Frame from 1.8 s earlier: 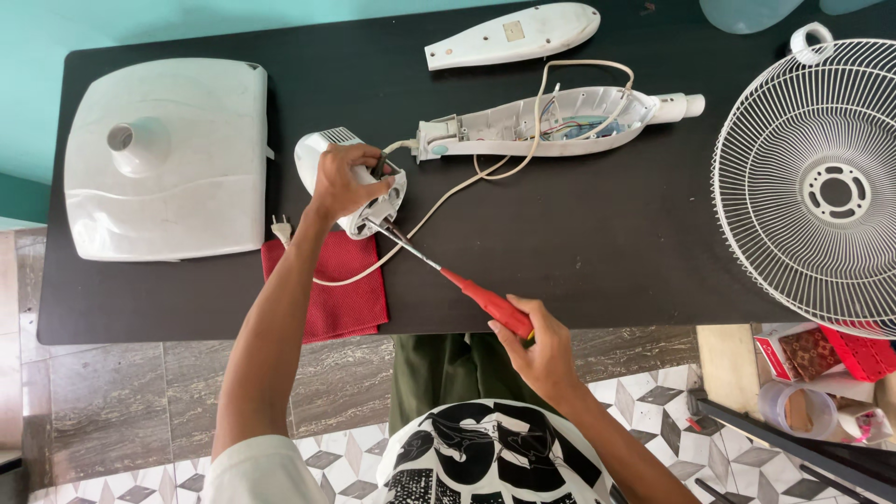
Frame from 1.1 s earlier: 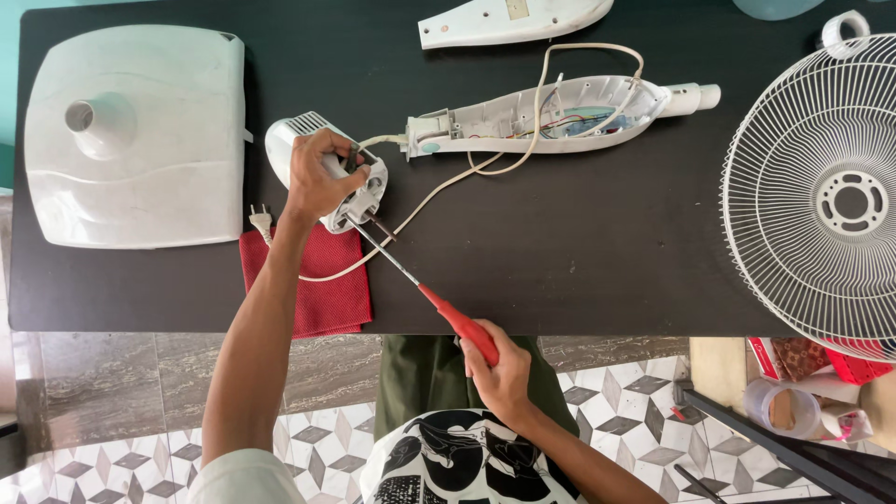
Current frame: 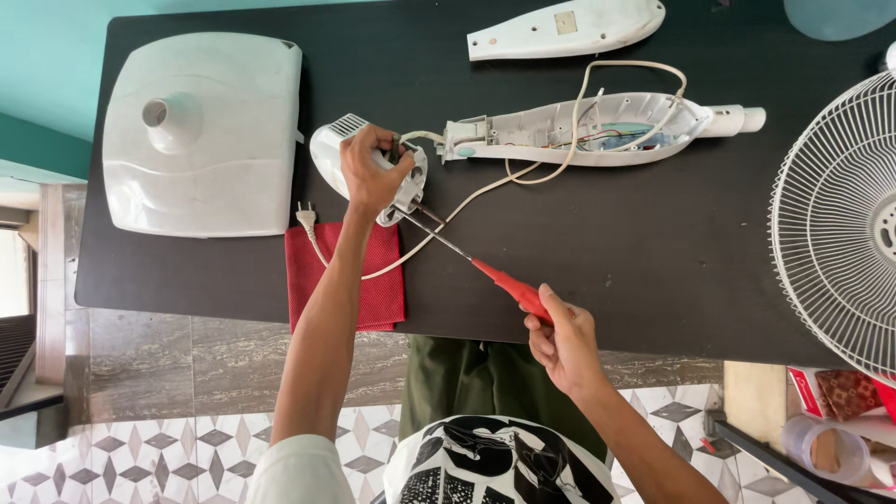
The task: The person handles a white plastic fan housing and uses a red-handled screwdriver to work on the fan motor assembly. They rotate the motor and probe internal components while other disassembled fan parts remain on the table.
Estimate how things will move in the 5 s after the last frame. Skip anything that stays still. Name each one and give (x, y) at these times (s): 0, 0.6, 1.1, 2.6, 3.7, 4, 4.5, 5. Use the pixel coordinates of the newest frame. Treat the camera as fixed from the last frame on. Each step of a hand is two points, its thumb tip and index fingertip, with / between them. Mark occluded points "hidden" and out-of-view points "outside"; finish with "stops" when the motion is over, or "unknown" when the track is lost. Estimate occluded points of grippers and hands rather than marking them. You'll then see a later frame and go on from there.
red-handled screwdriver: (489, 270) (482, 272) (485, 272) (483, 285) (485, 279) (486, 277) (465, 291) (465, 294)
left hand: (404, 153)/(391, 148) (407, 148)/(395, 131) (406, 157)/(397, 146) (408, 157)/(403, 150) (404, 147)/(400, 139) stops
right hand: (547, 289)/(527, 305) (516, 315)/(526, 290) (521, 313)/(529, 287) (521, 332)/(530, 312) (525, 320)/(519, 307) (524, 320)/(519, 303) (496, 349)/(509, 319) (492, 348)/(494, 326)

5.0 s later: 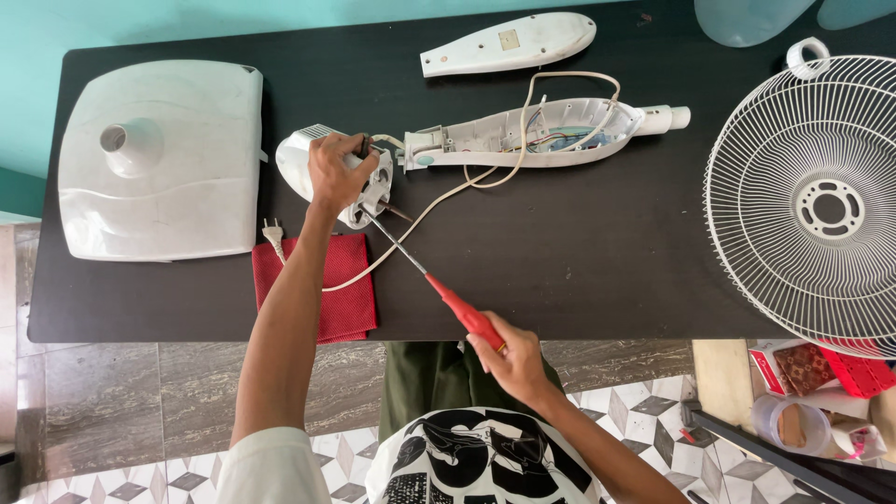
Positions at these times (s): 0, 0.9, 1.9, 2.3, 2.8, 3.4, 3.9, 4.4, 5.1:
red-handled screwdriver: (440, 288) (453, 270) (449, 274) (467, 270) (492, 259) (458, 271) stops
right hand: (470, 338)/(470, 317) (494, 306)/(498, 302) (480, 314)/(488, 302) (519, 295)/(509, 302) (540, 293)/(529, 286) (502, 300)/(494, 295) (501, 302)/(492, 298) (498, 303)/(487, 298) (481, 314)/(492, 286)

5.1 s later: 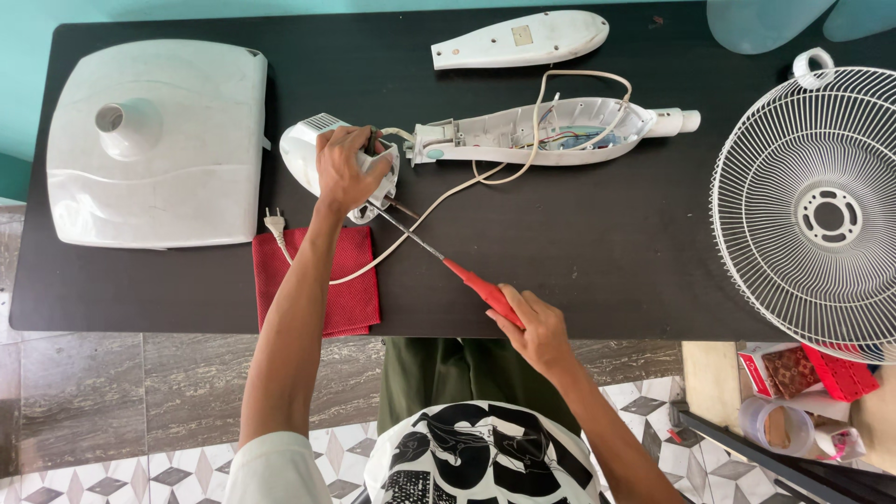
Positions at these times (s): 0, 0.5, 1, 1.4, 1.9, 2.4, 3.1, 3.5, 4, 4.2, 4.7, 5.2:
red-handled screwdriver: (461, 272) (471, 253) (477, 243) (473, 248) (468, 257) (470, 261) (523, 251) (514, 243) (508, 244) (506, 245) (497, 252) (496, 251)
white fan motor assembly: (339, 165) (339, 165) (343, 163) (340, 167) (338, 164) (341, 170) (345, 173) (354, 180) (360, 184) (362, 186) (356, 185) (348, 182)
left hand: (386, 159)/(378, 146) (388, 149)/(379, 143) (386, 142)/(381, 134) (381, 147)/(377, 142) (375, 144)/(378, 143) (351, 155)/(369, 141) (362, 150)/(357, 143) (377, 160)/(366, 167) (373, 173)/(366, 178) (376, 173)/(368, 179) (389, 187)/(370, 183) (384, 185)/(367, 181)
right hand: (490, 312)/(501, 285) (509, 286)/(509, 268) (512, 277)/(520, 250) (502, 275)/(508, 251) (496, 284)/(497, 269) (494, 286)/(497, 267) (546, 279)/(556, 257) (536, 269)/(543, 249) (530, 265)/(534, 245) (527, 266)/(532, 247) (529, 260)/(516, 270) (531, 285)/(536, 270)

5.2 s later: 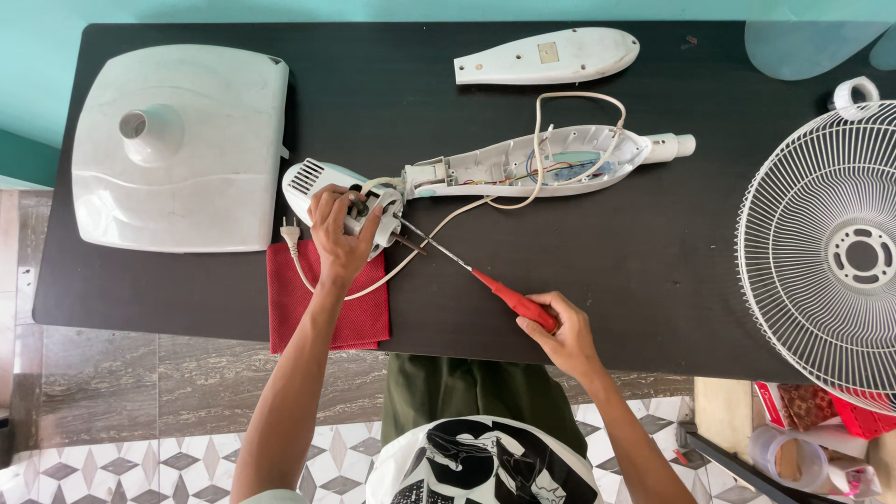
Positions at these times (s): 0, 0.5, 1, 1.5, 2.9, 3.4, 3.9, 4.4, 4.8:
right hand: (522, 319)/(529, 303) (534, 305)/(527, 299) (537, 298)/(526, 295) (527, 312)/(541, 287) (521, 316)/(537, 296) (526, 307)/(537, 289) (531, 301)/(529, 294) (526, 302)/(538, 282) (541, 281)/(533, 289)

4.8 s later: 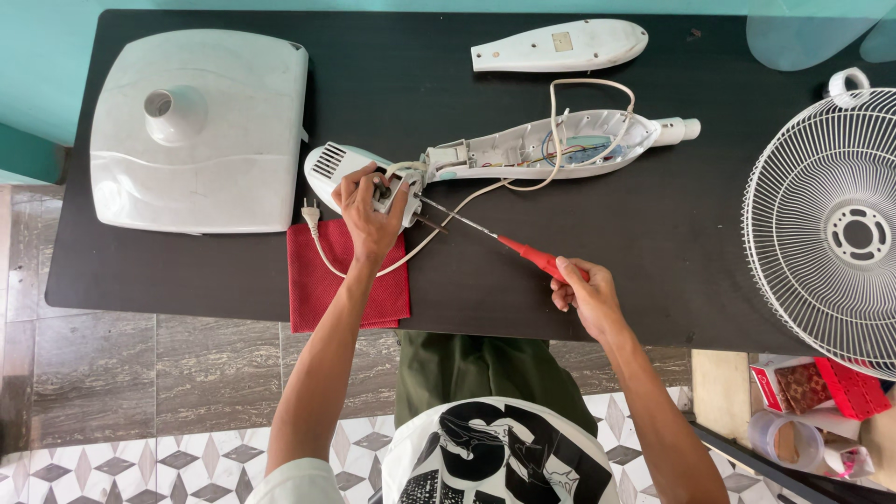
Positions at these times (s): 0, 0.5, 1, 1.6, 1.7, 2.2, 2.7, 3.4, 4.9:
right hand: (561, 259)/(552, 269) (557, 272)/(572, 252) (555, 274)/(565, 255) (564, 267)/(560, 280) (562, 276)/(564, 268) (572, 253)/(572, 266) (563, 267)/(575, 253) (564, 267)/(560, 279) (564, 261)/(548, 284)

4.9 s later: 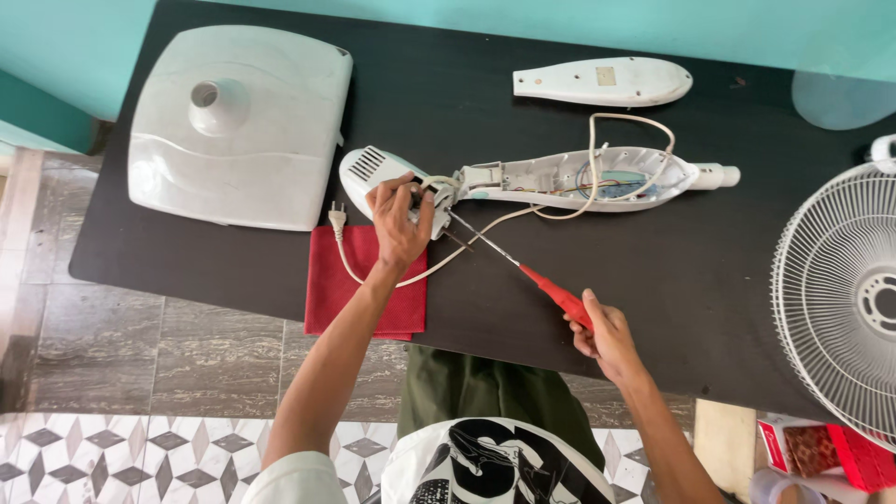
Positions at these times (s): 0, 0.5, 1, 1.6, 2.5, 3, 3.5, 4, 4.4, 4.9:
red-handled screwdriver: (533, 276) (535, 272) (537, 270) (539, 267) (536, 273) (537, 268) (539, 266) (546, 263) (543, 264) (536, 275)
right hand: (587, 290)/(568, 311) (581, 302)/(580, 303) (576, 305)/(585, 294) (583, 300)/(590, 294) (584, 295)/(579, 308) (584, 293)/(576, 300) (585, 295)/(582, 289) (586, 293)/(591, 284) (583, 296)/(588, 288) (566, 307)/(575, 292)

